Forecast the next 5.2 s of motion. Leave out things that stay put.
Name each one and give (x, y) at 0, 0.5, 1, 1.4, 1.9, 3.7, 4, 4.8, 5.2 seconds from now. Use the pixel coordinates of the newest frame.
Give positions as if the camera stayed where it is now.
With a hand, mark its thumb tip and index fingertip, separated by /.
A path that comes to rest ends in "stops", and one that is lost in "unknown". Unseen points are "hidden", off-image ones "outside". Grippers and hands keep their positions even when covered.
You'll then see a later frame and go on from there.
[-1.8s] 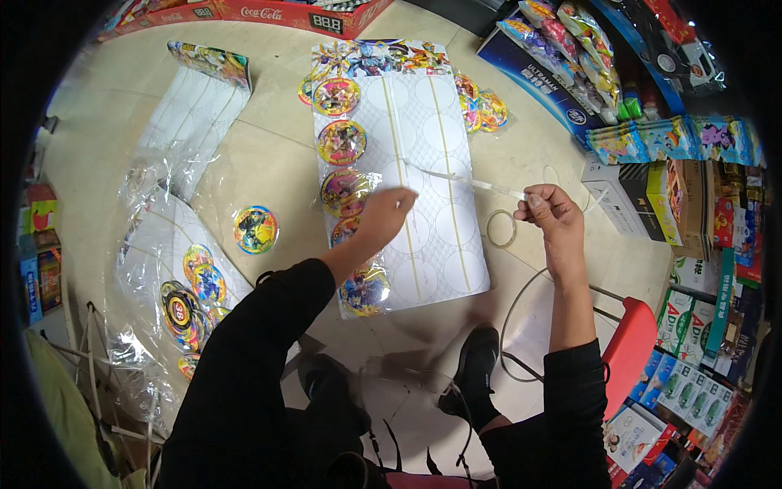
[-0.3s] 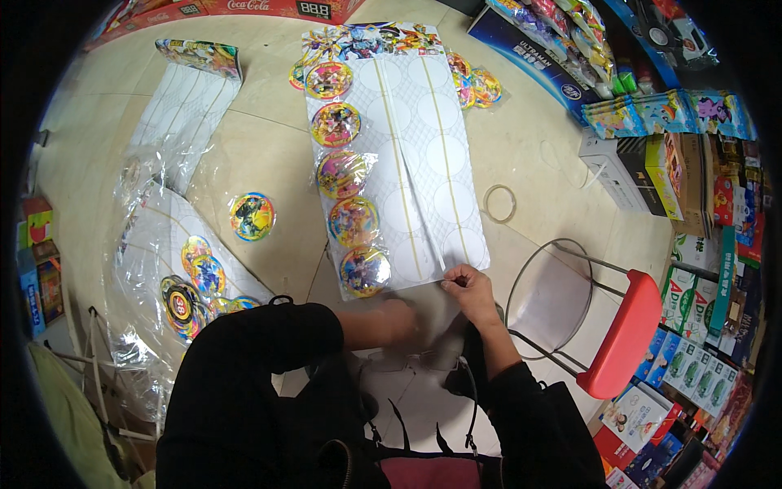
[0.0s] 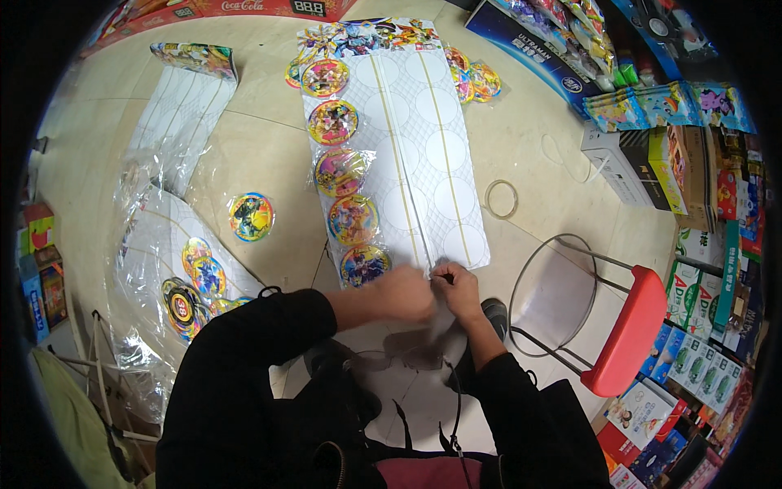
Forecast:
white double-sided tape strip: (402, 169) (397, 156) (407, 148) stops
left hand: (420, 307)/(411, 298) (417, 211)/(412, 165) (414, 235)/(421, 179) (410, 241)/(417, 189) (417, 200)/(411, 153) unknown
right hand: (436, 277)/(437, 273) (426, 279)/(428, 276) (426, 263)/(430, 257) (403, 330)/(408, 298) (422, 268)/(422, 252) (406, 100)/(403, 94) stops

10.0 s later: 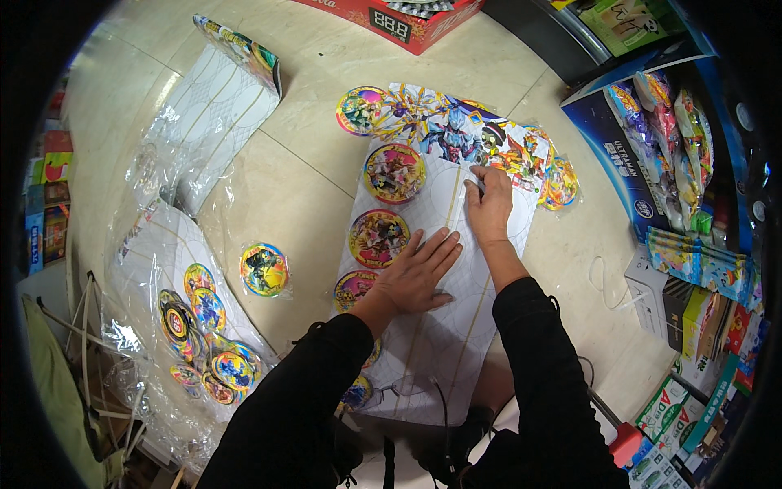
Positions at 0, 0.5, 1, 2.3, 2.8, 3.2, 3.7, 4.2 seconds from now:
right hand: (471, 180)/(474, 173) (472, 174)/(474, 173) (473, 185)/(473, 180) (470, 193)/(470, 190) (472, 203)/(473, 198) (472, 212)/(473, 205) (465, 180)/(476, 169) (475, 184)/(475, 174)

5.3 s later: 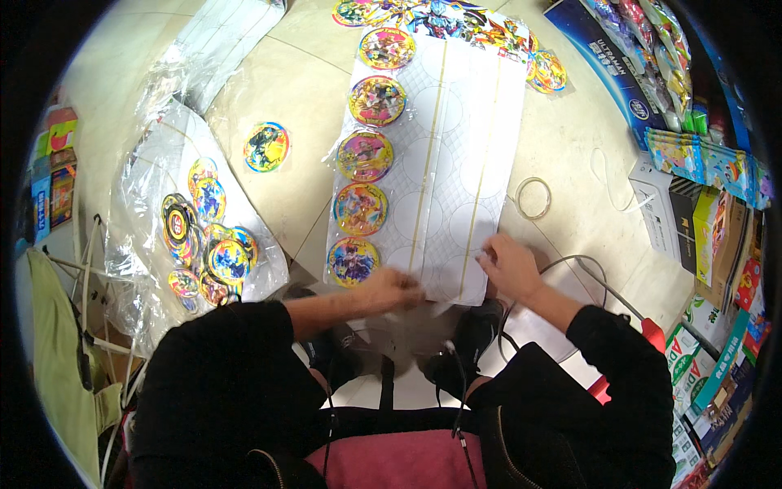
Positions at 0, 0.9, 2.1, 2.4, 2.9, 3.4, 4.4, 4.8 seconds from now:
white display board with cartoon header and discs: (430, 156) (396, 149) (376, 158) (382, 154) (377, 151) (378, 152) (381, 160) (383, 159)
left hand: (422, 295)/(415, 301) (267, 221)/(278, 232) (235, 235)/(240, 245) (246, 237)/(254, 219) (257, 251)/(255, 213) (261, 253)/(258, 216) (277, 266)/(275, 236) (270, 264)/(267, 233)
right hand: (482, 259)/(488, 251) (333, 250)/(329, 234) (263, 241)/(243, 230) (258, 236)/(246, 224) (253, 232)/(248, 221) (254, 231)/(254, 223) (271, 243)/(271, 237) (268, 239)/(266, 230)

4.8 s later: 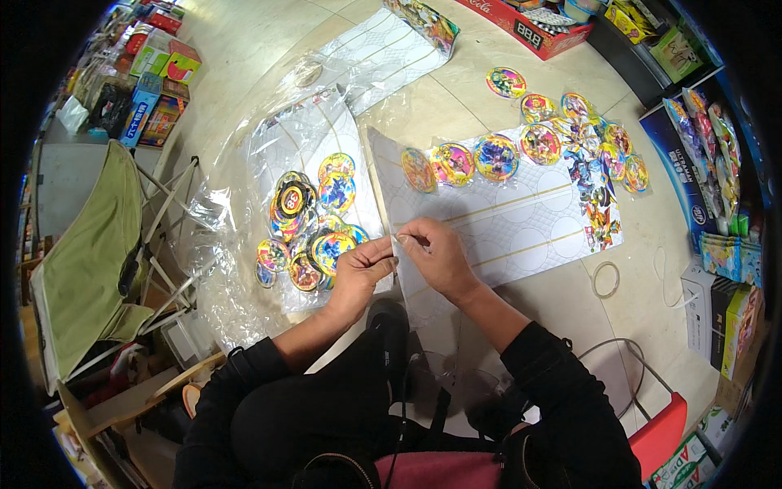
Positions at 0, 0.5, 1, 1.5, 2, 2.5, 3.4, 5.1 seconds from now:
white double-sided tape strip: (496, 214) (496, 214) (496, 214) (496, 214) (496, 214) (496, 214) (496, 214) (409, 246)
left hand: (394, 264)/(399, 237) (396, 265)/(402, 238) (389, 244)/(397, 247) (390, 241)/(396, 251) (387, 243)/(396, 253) (392, 246)/(399, 254) (388, 250)/(397, 263) (391, 246)/(395, 255)
right hand: (403, 241)/(402, 233) (403, 242)/(404, 235) (400, 248)/(404, 242) (408, 244)/(410, 240) (404, 252)/(405, 248) (407, 251)/(409, 248) (398, 260)/(405, 263) (418, 243)/(418, 247)

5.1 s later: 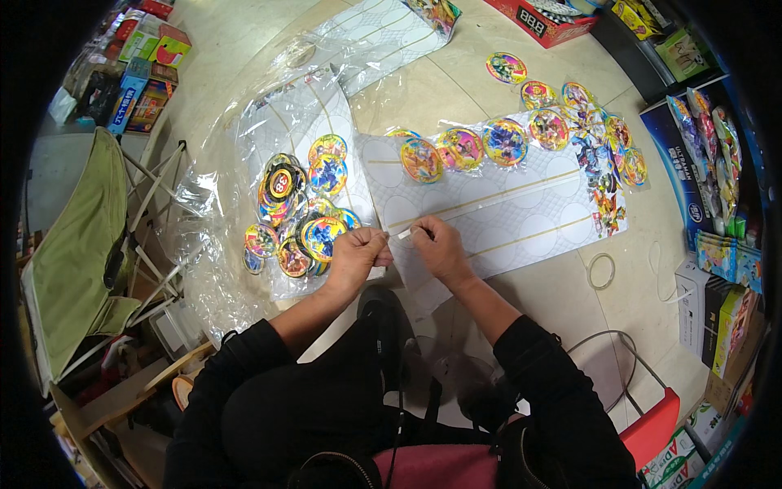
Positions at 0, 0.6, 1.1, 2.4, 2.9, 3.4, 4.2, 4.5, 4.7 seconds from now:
white display board with cartoon header and discs: (495, 205) (487, 209) (487, 209) (487, 209) (487, 209) (487, 209) (484, 209) (503, 209) (521, 212)
white double-sided tape strip: (406, 232) (426, 228) (423, 230) (460, 235) (459, 239) (423, 246) (427, 244) (448, 253) (471, 255)
left hand: (385, 231)/(389, 241) (367, 239)/(370, 252) (358, 231)/(361, 223) (387, 249)/(384, 245) (409, 257)/(427, 240) (401, 237)/(404, 235) (369, 237)/(363, 237) (390, 240)/(380, 244) (392, 183)/(387, 174)
right hand: (413, 228)/(412, 232) (442, 218)/(438, 226) (436, 224)/(433, 229) (485, 220)/(480, 225) (488, 220)/(476, 221) (412, 283)/(410, 264) (417, 276)/(416, 260) (440, 278)/(438, 263) (459, 280)/(457, 265)

